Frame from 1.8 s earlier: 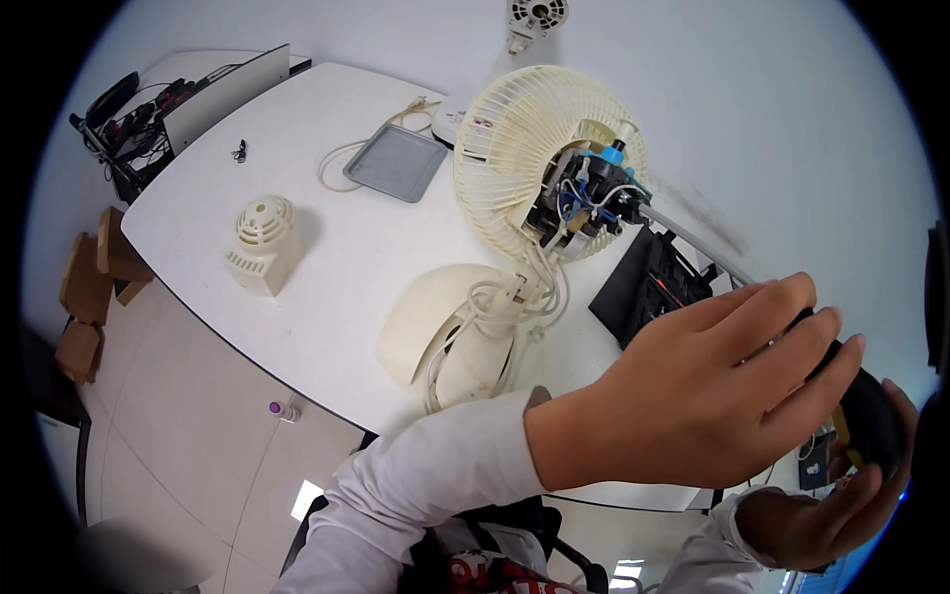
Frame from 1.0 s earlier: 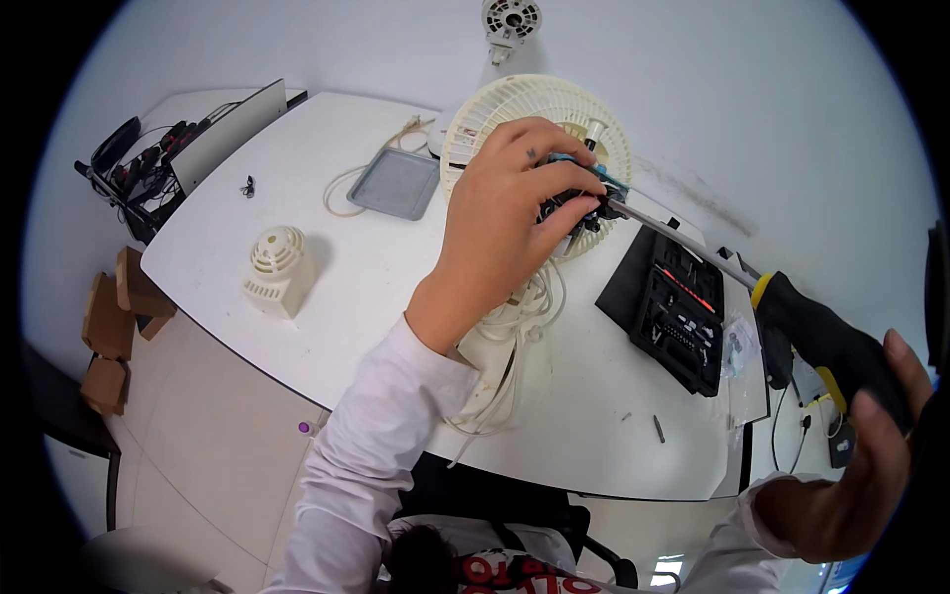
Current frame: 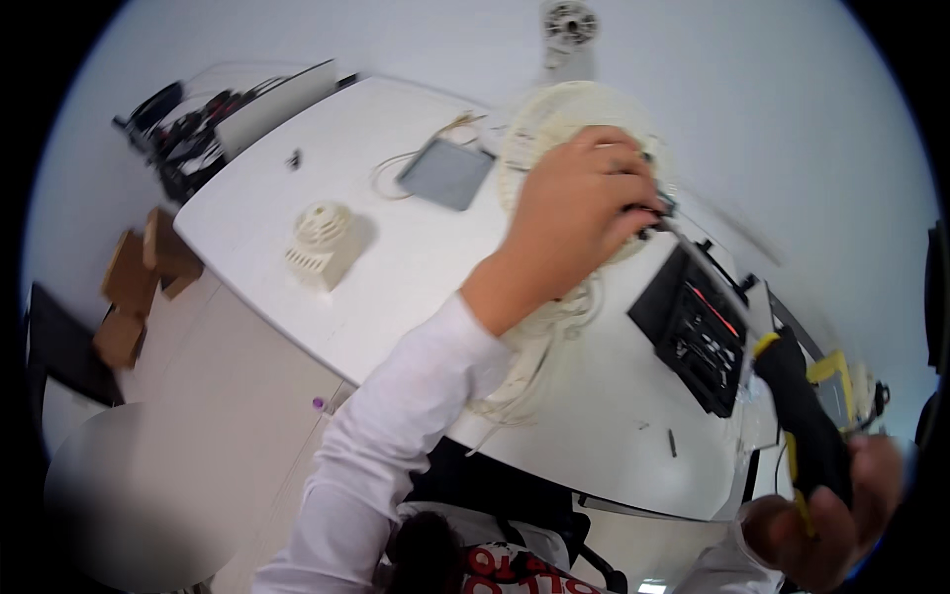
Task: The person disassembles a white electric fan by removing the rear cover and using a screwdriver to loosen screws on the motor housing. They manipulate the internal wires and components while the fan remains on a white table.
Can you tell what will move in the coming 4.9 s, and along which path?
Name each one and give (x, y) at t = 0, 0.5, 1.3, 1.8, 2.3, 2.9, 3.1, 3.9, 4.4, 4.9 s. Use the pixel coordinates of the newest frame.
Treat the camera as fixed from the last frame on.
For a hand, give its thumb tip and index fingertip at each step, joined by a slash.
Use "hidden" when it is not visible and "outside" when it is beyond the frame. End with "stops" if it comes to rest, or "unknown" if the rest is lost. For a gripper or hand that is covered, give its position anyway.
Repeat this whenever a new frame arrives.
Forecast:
black and yellow screwdriver: (766, 346) (758, 403) (745, 458) (795, 462) (811, 442) (782, 454) (802, 457) (772, 443) (755, 356) (745, 362)
left hand: (651, 221)/(657, 204) (651, 236)/(650, 221) (402, 288)/(399, 276) (388, 276)/(383, 271) (631, 454)/(639, 446) (632, 407)/(637, 403) (619, 412)/(628, 402) (599, 456)/(611, 450) (599, 437)/(622, 420) (645, 233)/(667, 206)

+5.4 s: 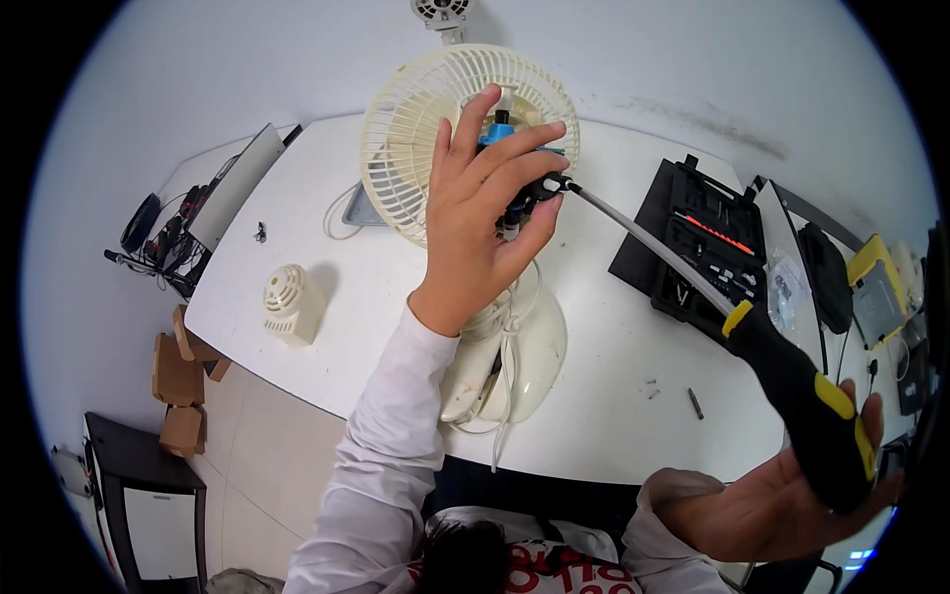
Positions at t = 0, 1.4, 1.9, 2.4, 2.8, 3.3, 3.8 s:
black and yellow screwdriver: (738, 318) (707, 309) (730, 303) (711, 320) (728, 303) (730, 296) (736, 283)
left hand: (541, 199)/(557, 168) (534, 192)/(518, 125) (527, 192)/(517, 145) (533, 195)/(519, 155) (531, 193)/(518, 152) (528, 188)/(516, 132) (469, 392)/(464, 353)
right hand: (815, 490)/(896, 451) (794, 516)/(860, 485) (774, 498)/(893, 375) (781, 509)/(840, 489) (792, 487)/(853, 424) (783, 478)/(896, 394) (833, 448)/(907, 316)

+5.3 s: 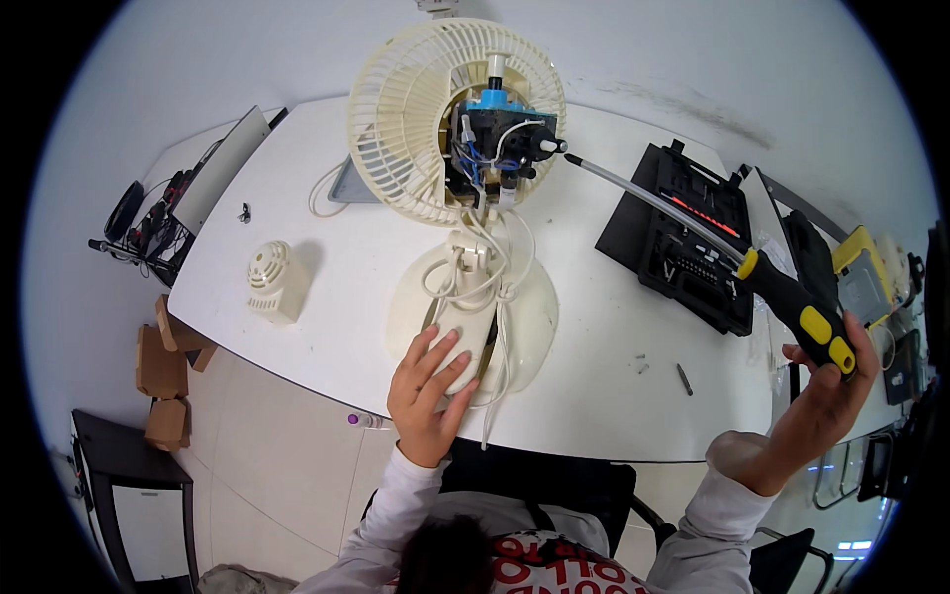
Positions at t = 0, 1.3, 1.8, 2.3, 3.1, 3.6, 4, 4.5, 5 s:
black and yellow screwdriver: (748, 264) (739, 263) (725, 278) (732, 281) (745, 268) (754, 252) (759, 246) (758, 242) (765, 221)
left hand: (467, 382)/(464, 358) (477, 277)/(450, 245) (473, 222)/(503, 233) (475, 224)/(500, 244) (476, 226)/(500, 246) (473, 230)/(498, 247) stops
right hand: (836, 372)/(850, 317) (805, 395)/(835, 360) (788, 429)/(787, 412) (779, 427)/(785, 418) (799, 400)/(871, 347) (814, 359)/(888, 310) (839, 341)/(886, 282) (834, 333)/(856, 284) (857, 306)/(861, 248)

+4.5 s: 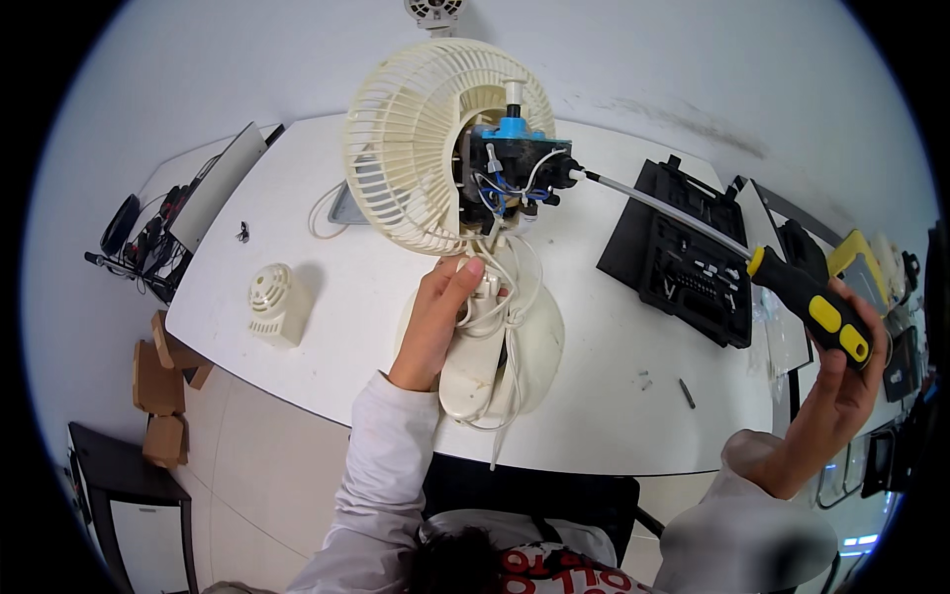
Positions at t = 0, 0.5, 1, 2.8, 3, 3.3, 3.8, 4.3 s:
black and yellow screwdriver: (757, 261) (763, 239) (769, 237) (768, 232) (767, 236) (768, 227) (769, 232) (752, 241)
right hand: (831, 346)/(852, 296) (853, 318)/(857, 259) (863, 325)/(873, 264) (864, 321)/(860, 294) (856, 352)/(870, 272) (876, 303)/(868, 262) (870, 304)/(864, 247) (842, 346)/(904, 267)

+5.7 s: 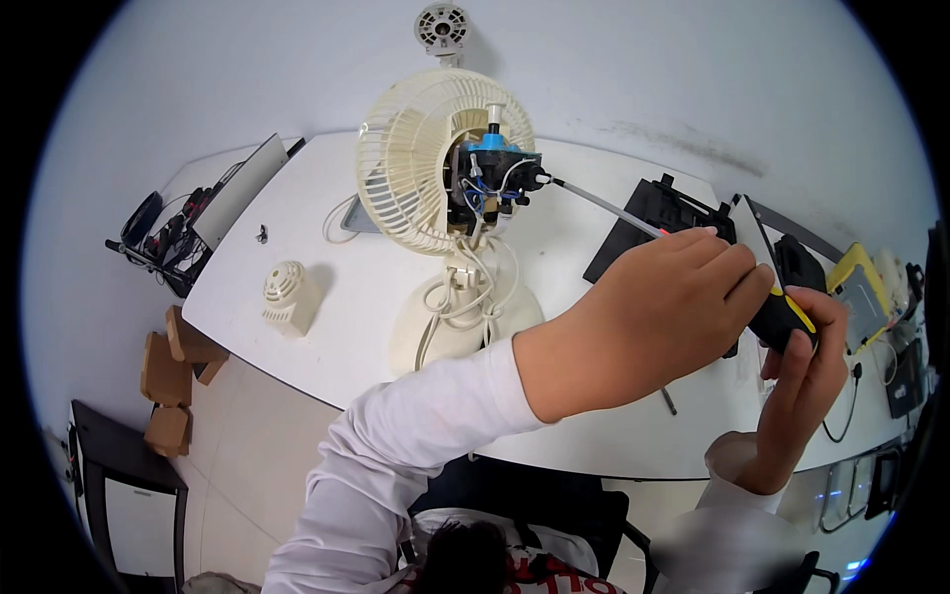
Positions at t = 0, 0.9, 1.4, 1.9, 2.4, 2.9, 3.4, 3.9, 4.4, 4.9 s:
black and yellow screwdriver: (683, 248) (696, 237) (694, 240) (766, 267) (792, 326) (716, 340) (733, 357) (723, 363) (734, 370) (743, 368)
white electric fan: (465, 249) (465, 249) (471, 253) (479, 264) (477, 263) (471, 250) stops
left hand: (713, 307)/(754, 277) (554, 197)/(582, 153) (541, 177)/(549, 174) (549, 170)/(551, 165) (559, 193)/(555, 187) (520, 207)/(522, 198) (625, 365)/(636, 357) (620, 356)/(623, 349) (676, 493)/(686, 485) (674, 499)/(695, 489)
right hand: (795, 333)/(788, 298) (793, 320)/(799, 282) (783, 322)/(785, 300) (837, 373)/(837, 357) (829, 394)/(832, 383) (758, 393)/(760, 383) (759, 418)/(758, 409) (753, 419)/(753, 410) (763, 424)/(768, 414) (769, 427)/(771, 414)

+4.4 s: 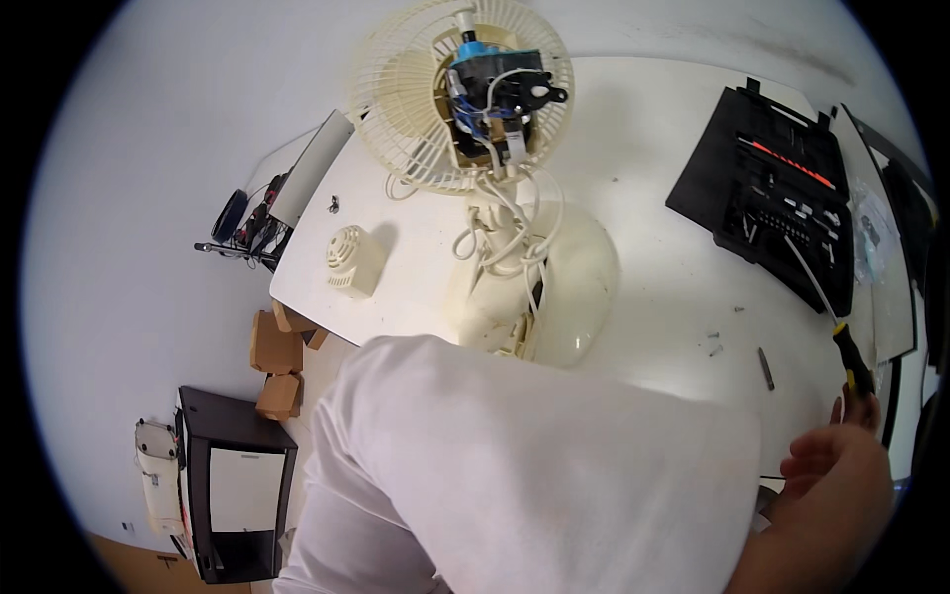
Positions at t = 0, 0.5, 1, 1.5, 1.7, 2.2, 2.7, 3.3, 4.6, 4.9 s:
black and yellow screwdriver: (840, 328) (850, 326) (843, 321) (610, 369) (624, 357) (610, 329) (596, 292) (593, 290) (584, 293) hidden
left hand: (725, 522)/(742, 512) (715, 535)/(749, 524) (645, 329)/(663, 279) (604, 270)/(642, 297) (544, 252)/(533, 260) (522, 233)/(515, 197) (528, 212)/(519, 193) (539, 213)/(522, 191) (529, 217)/(515, 189) (531, 218)/(516, 190)
right hand: (864, 407)/(870, 393) (869, 412)/(873, 395) (863, 405)/(871, 378) (604, 439)/(629, 392) (602, 419)/(616, 383) (590, 390)/(612, 357) (577, 356)/(600, 325) (581, 352)/(589, 320) (572, 354)/(579, 320) unknown

